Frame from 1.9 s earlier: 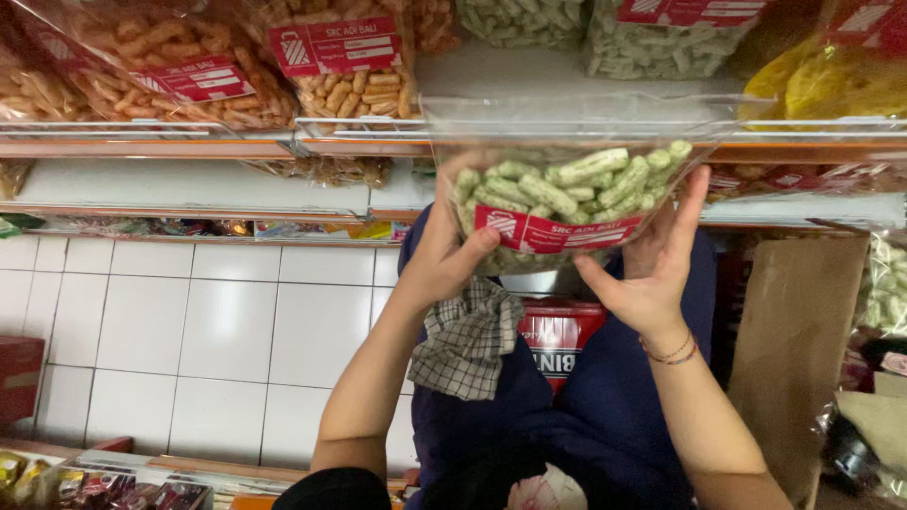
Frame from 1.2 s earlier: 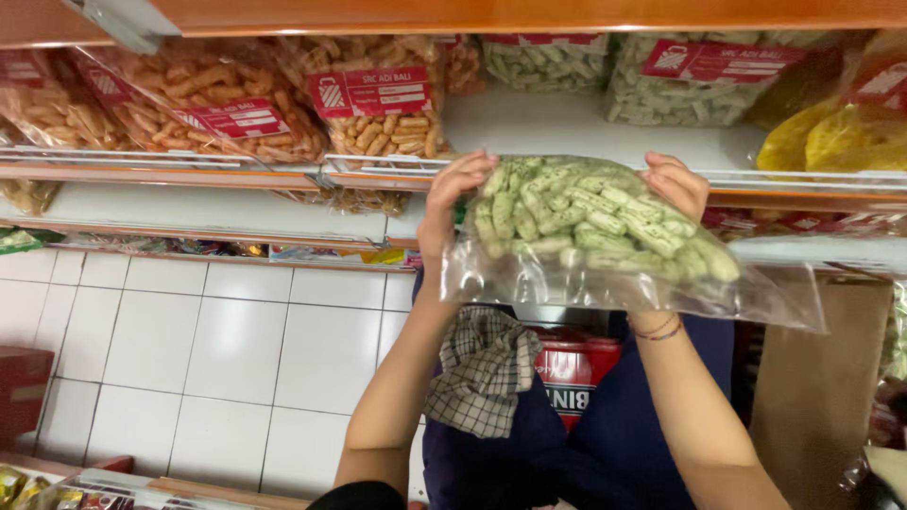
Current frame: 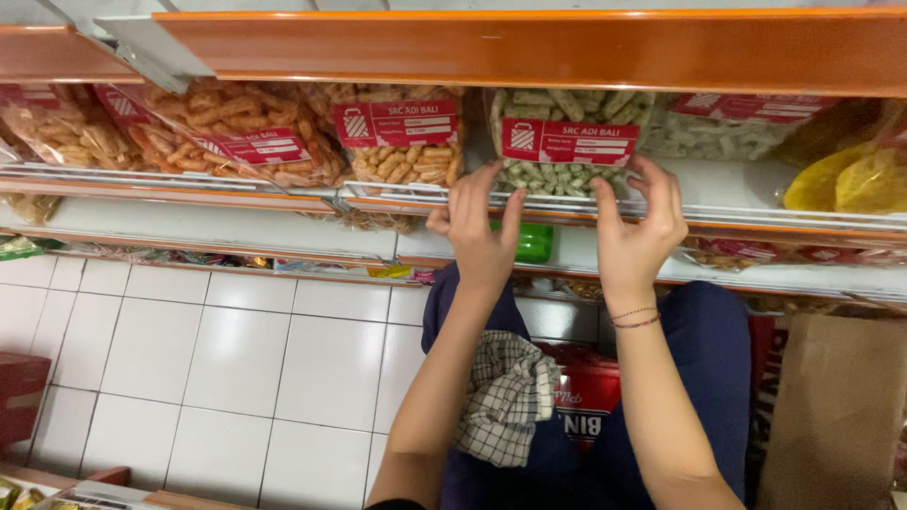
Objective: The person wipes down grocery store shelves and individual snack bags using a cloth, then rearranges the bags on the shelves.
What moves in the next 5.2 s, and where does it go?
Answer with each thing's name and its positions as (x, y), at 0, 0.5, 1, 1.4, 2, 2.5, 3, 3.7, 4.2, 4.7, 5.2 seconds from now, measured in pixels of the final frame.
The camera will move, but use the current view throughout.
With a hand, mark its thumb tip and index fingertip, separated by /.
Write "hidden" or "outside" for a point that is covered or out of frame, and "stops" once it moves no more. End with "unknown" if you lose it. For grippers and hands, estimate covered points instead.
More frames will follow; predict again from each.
clear bag of green snacks with red label: (570, 139) (589, 122) stops
clear bag of green snacks with red label: outside outside outside outside outside outside outside (891, 459) (832, 458) (892, 467) outside
left hand: (522, 193)/(496, 169) (531, 208)/(496, 166) (800, 375)/(850, 333) outside outside outside outside (899, 330)/(903, 331) (815, 260)/(829, 267) outside outside
right hand: (601, 179)/(632, 157) (612, 180)/(652, 150) (855, 343)/(850, 315) outside outside outside outside outside outside outside outside

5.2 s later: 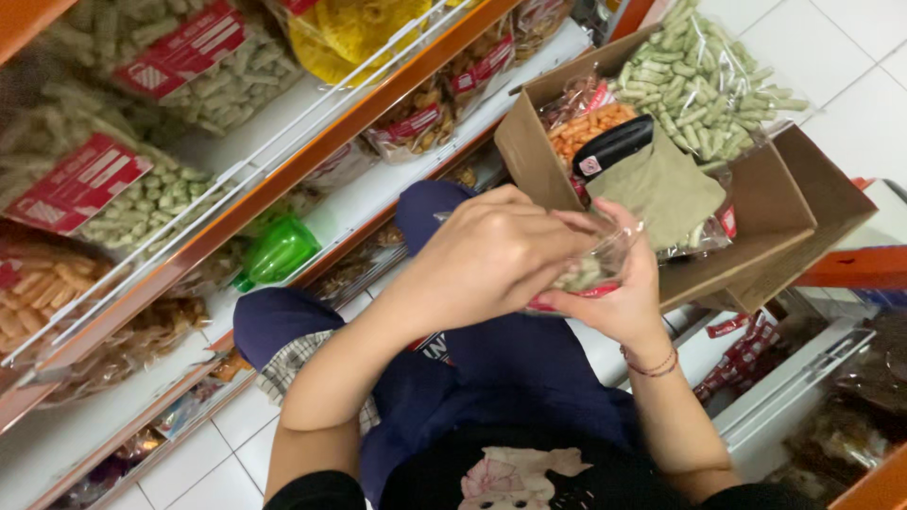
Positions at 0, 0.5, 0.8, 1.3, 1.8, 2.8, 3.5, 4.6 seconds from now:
clear bag of green snacks with red label: (584, 266) (743, 292) (734, 281) (735, 239) (577, 278) (498, 144) (472, 218) (389, 176)
olive green cloth: (658, 191) (658, 191) (673, 179) (683, 170) (540, 191) (439, 264) (416, 258) (464, 229)
left hand: (573, 270)/(595, 247) (669, 233)/(683, 193) (654, 214)/(669, 193) (641, 264)/(680, 216) (558, 275)/(569, 217) (463, 317)/(454, 273) (448, 299)/(416, 275) (512, 287)/(501, 226)
right hand: (545, 299)/(596, 202) (819, 300)/(794, 231) (800, 285)/(794, 230) (693, 243)/(757, 201) (631, 234)/(608, 199) (619, 76)/(574, 29) (558, 153)/(492, 120) (492, 265)/(472, 203)

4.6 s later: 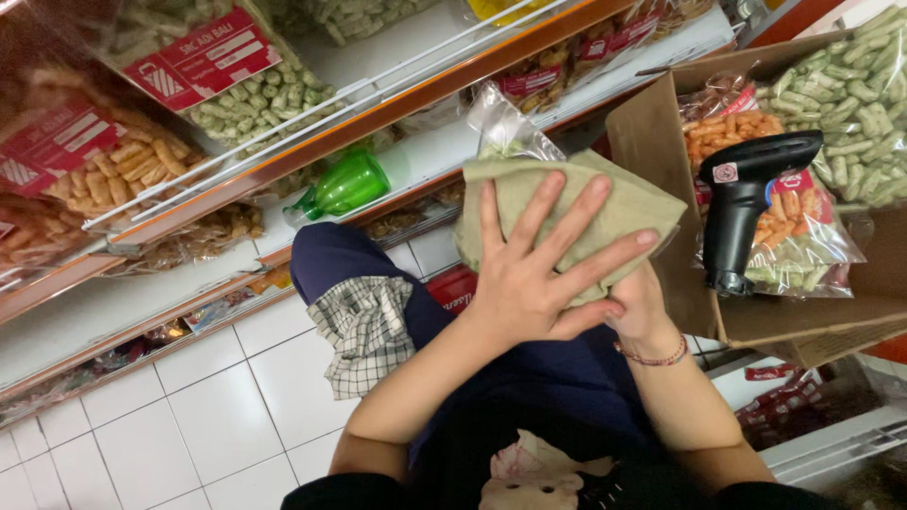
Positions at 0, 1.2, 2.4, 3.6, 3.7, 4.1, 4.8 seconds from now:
clear bag of green snacks with red label: (517, 142) (722, 220) (603, 289) hidden hidden (439, 224) (453, 230)
olive green cloth: (570, 220) (546, 210) (749, 182) stops
checkered cloth: (363, 333) (363, 333) (363, 333) (437, 240) (450, 263) (489, 299) (427, 304)
left hand: (623, 297)/(638, 230) (543, 216)/(555, 199) (489, 181)/(489, 143) (468, 300)/(426, 258) (471, 309)/(429, 266) (480, 329)/(483, 318) (467, 342)/(427, 285)
right hand: (600, 267)/(592, 195) outside/(878, 173) (721, 242)/(636, 222) (482, 260)/(458, 222) (488, 248)/(459, 220) (541, 174)/(478, 150) (510, 191)/(473, 155)

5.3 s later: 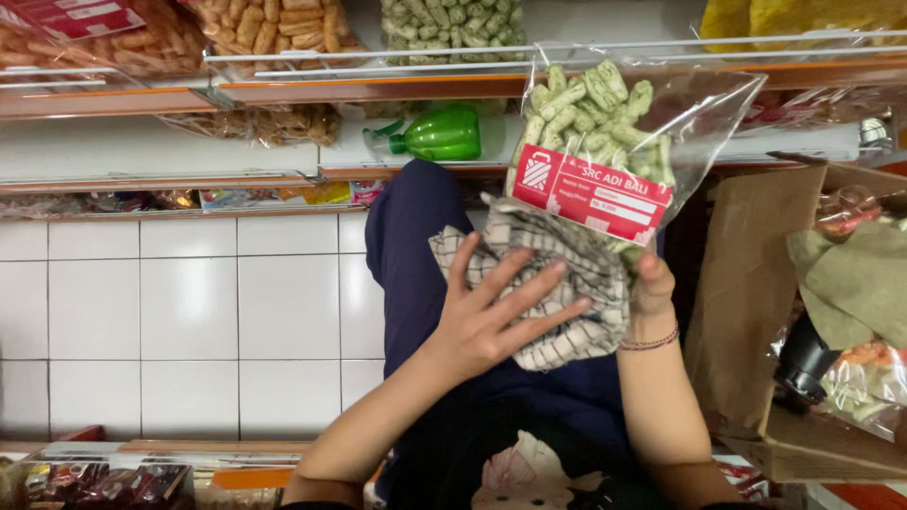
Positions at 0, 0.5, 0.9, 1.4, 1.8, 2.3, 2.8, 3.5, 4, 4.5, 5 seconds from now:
clear bag of green snacks with red label: (451, 28) (451, 28) (451, 28) (451, 28) (451, 28) (451, 28) (451, 28) (451, 28) (451, 28) outside outside
clear bag of green snacks with red label: (602, 170) (626, 230) (581, 260) (566, 228) (562, 155) outside outside outside outside stops
checkered cloth: (546, 283) (534, 239) (424, 189) (442, 293) (468, 292) stops
left hand: (555, 309)/(587, 298) (567, 275)/(590, 258) (433, 235)/(426, 171) (456, 307)/(447, 244) (503, 242)/(468, 169) (596, 32)/outside (600, 17)/outside (614, 7)/outside (460, 23)/outside (447, 39)/outside (545, 100)/(523, 16)
right hand: (651, 258)/(592, 192) (594, 332)/(571, 263) (628, 313)/(602, 233) (620, 278)/(583, 229) (577, 241)/(610, 142) (702, 64)/outside (684, 34)/outside (689, 6)/outside (660, 18)/outside (498, 82)/(522, 17) (546, 117)/(573, 52)

